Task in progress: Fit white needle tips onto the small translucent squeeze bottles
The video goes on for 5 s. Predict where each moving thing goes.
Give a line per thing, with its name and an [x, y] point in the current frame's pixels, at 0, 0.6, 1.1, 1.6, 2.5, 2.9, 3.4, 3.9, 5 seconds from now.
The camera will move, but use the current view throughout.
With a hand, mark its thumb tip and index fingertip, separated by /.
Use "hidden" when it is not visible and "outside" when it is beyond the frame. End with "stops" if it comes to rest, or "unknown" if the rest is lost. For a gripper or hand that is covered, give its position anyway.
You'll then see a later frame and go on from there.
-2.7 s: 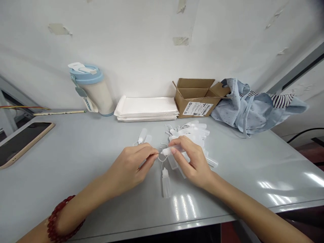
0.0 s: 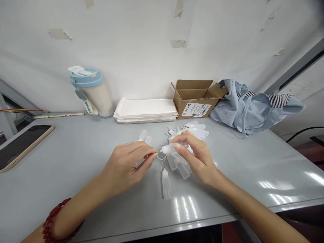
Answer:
small translucent squeeze bottle: [171, 148] [156, 137] [134, 136] stops
small translucent squeeze bottle: [148, 140] [148, 140] [148, 140] [154, 146] [170, 164] [174, 155] [173, 158] [172, 160] [169, 165]
left hand: [153, 154]/[155, 157] [142, 140]/[143, 145] [132, 142]/[128, 152] unknown
right hand: [177, 144]/[172, 147] [170, 149]/[168, 139] [159, 177]/[173, 179] [157, 182]/[168, 180] [160, 169]/[157, 163] [165, 160]/[165, 153] [166, 162]/[163, 158] [166, 165]/[161, 161] [165, 169]/[168, 173]

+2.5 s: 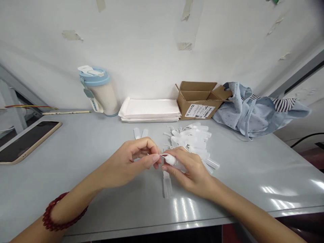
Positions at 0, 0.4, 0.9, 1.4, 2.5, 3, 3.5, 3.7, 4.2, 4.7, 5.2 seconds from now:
small translucent squeeze bottle: [175, 162] [179, 154] [177, 156] [176, 158] [173, 164] [172, 167] [170, 165] [172, 161] [171, 164] [163, 148] [149, 140]
left hand: [158, 154]/[157, 161] [154, 144]/[157, 144] [153, 146]/[157, 145] [158, 151]/[159, 154] [156, 160]/[155, 163] [156, 164]/[157, 168] [160, 159]/[157, 161] [158, 149]/[158, 161] [164, 160]/[160, 172] [152, 145]/[150, 155] [142, 149]/[136, 160]
right hand: [164, 167]/[161, 161] [168, 159]/[168, 153] [170, 161]/[166, 157] [170, 164]/[165, 160] [168, 168]/[171, 172] [167, 170]/[173, 176] [166, 168]/[168, 169] [167, 164]/[168, 162] [166, 166]/[169, 166] [166, 158]/[169, 143] [160, 183]/[164, 173]

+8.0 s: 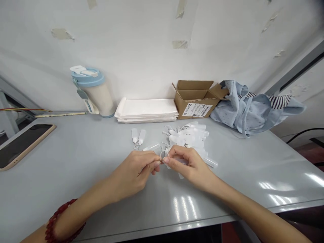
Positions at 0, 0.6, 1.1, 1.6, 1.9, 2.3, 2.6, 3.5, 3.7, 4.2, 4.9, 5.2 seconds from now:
small translucent squeeze bottle: [173, 162] [174, 157] [174, 165] [154, 136] [148, 141] [150, 139] stops
small translucent squeeze bottle: [170, 163] [170, 163] [170, 163] [170, 163] [170, 160] [171, 158] [174, 151] [171, 157] stops
left hand: [157, 159]/[156, 175] [157, 159]/[160, 159] [160, 164]/[161, 172] [143, 142]/[143, 148] [137, 148]/[131, 160] [143, 144]/[133, 158] [148, 144]/[147, 145] [151, 140]/[149, 154] [151, 141]/[149, 156] [151, 144]/[149, 159] [153, 147]/[151, 162] [155, 148]/[153, 162]
right hand: [164, 158]/[171, 167] [166, 153]/[171, 164] [169, 152]/[182, 168] [173, 143]/[171, 147] [162, 162]/[168, 158] [169, 159]/[168, 151] [172, 150]/[171, 141] [171, 160]/[166, 152] [171, 158]/[164, 155] [170, 160]/[163, 158] [172, 158]/[163, 156] [172, 158]/[163, 158]

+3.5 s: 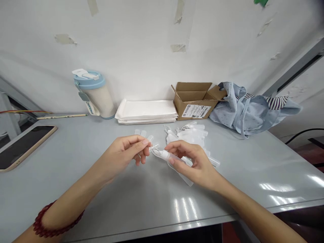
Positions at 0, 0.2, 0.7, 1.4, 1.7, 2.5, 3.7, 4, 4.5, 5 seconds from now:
small translucent squeeze bottle: [170, 157] [170, 157] [170, 157] [170, 157] [171, 157] [170, 158] [168, 160] [149, 132] [147, 138] [148, 138]
small translucent squeeze bottle: hidden hidden hidden hidden hidden [158, 169] [158, 169] [158, 169] [157, 166] [166, 150]
left hand: [151, 140]/[149, 155] [151, 141]/[149, 156] [150, 144]/[149, 159] [152, 148]/[151, 162] [154, 149]/[153, 162] [158, 154]/[156, 166] [158, 154]/[156, 166] [139, 133]/[139, 139] [138, 142]/[139, 145] [147, 140]/[147, 154]
right hand: [171, 160]/[165, 152] [170, 158]/[163, 155] [170, 160]/[162, 158] [171, 158]/[162, 156] [171, 158]/[163, 158] [168, 160]/[160, 159] [166, 161]/[158, 159] [160, 165]/[164, 135] [159, 173]/[157, 176] [171, 154]/[167, 159]

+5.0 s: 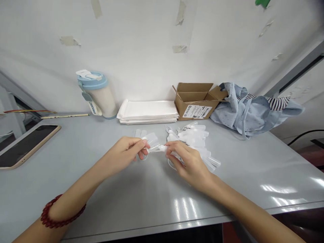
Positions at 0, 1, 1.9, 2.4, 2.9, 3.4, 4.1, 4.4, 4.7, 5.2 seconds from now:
small translucent squeeze bottle: [167, 149] [167, 152] [166, 153] [167, 156] [166, 153] [165, 157] [165, 154] [166, 155] [165, 159] [131, 115]
left hand: [149, 140]/[148, 153] [154, 144]/[151, 158] [154, 144]/[149, 159] [155, 150]/[150, 164] [152, 143]/[148, 159] [156, 152]/[151, 163] [156, 145]/[151, 160] [157, 148]/[152, 162] [159, 154]/[153, 168] [121, 125]/[122, 132]
right hand: [172, 154]/[168, 158] [168, 157]/[164, 152] [169, 159]/[162, 154] [168, 160]/[162, 158] [168, 158]/[162, 154] [166, 161]/[161, 158] [168, 159]/[162, 155] [168, 159]/[162, 157] [167, 162]/[160, 162] [178, 146]/[177, 145]

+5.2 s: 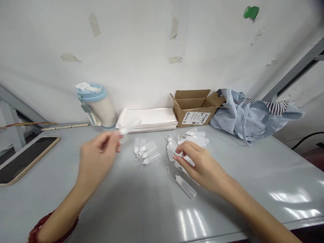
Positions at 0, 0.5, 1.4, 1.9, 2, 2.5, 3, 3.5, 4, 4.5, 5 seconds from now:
small translucent squeeze bottle: [130, 126] [146, 134] stops
small translucent squeeze bottle: [186, 187] [185, 188] [175, 170] [176, 168] [176, 167] [174, 172] [174, 172] [173, 179] [171, 173] [170, 173] [172, 175]
left hand: [119, 138]/[120, 144] [158, 174]/[143, 185] [158, 166]/[161, 159] [155, 169]/[159, 173] [156, 168]/[160, 174] [160, 170]/[163, 176] [159, 171]/[163, 178] [159, 179]/[166, 185] [156, 173]/[161, 172] [154, 170]/[161, 175] [158, 175]/[165, 176]
right hand: [177, 157]/[177, 156] [179, 189]/[187, 186] [173, 171]/[181, 180] [173, 167]/[185, 176] [173, 166]/[184, 175] [171, 171]/[173, 184] [171, 172]/[173, 185] [169, 179]/[172, 191] [167, 173]/[168, 183] [166, 173]/[167, 184] [165, 171]/[170, 184]

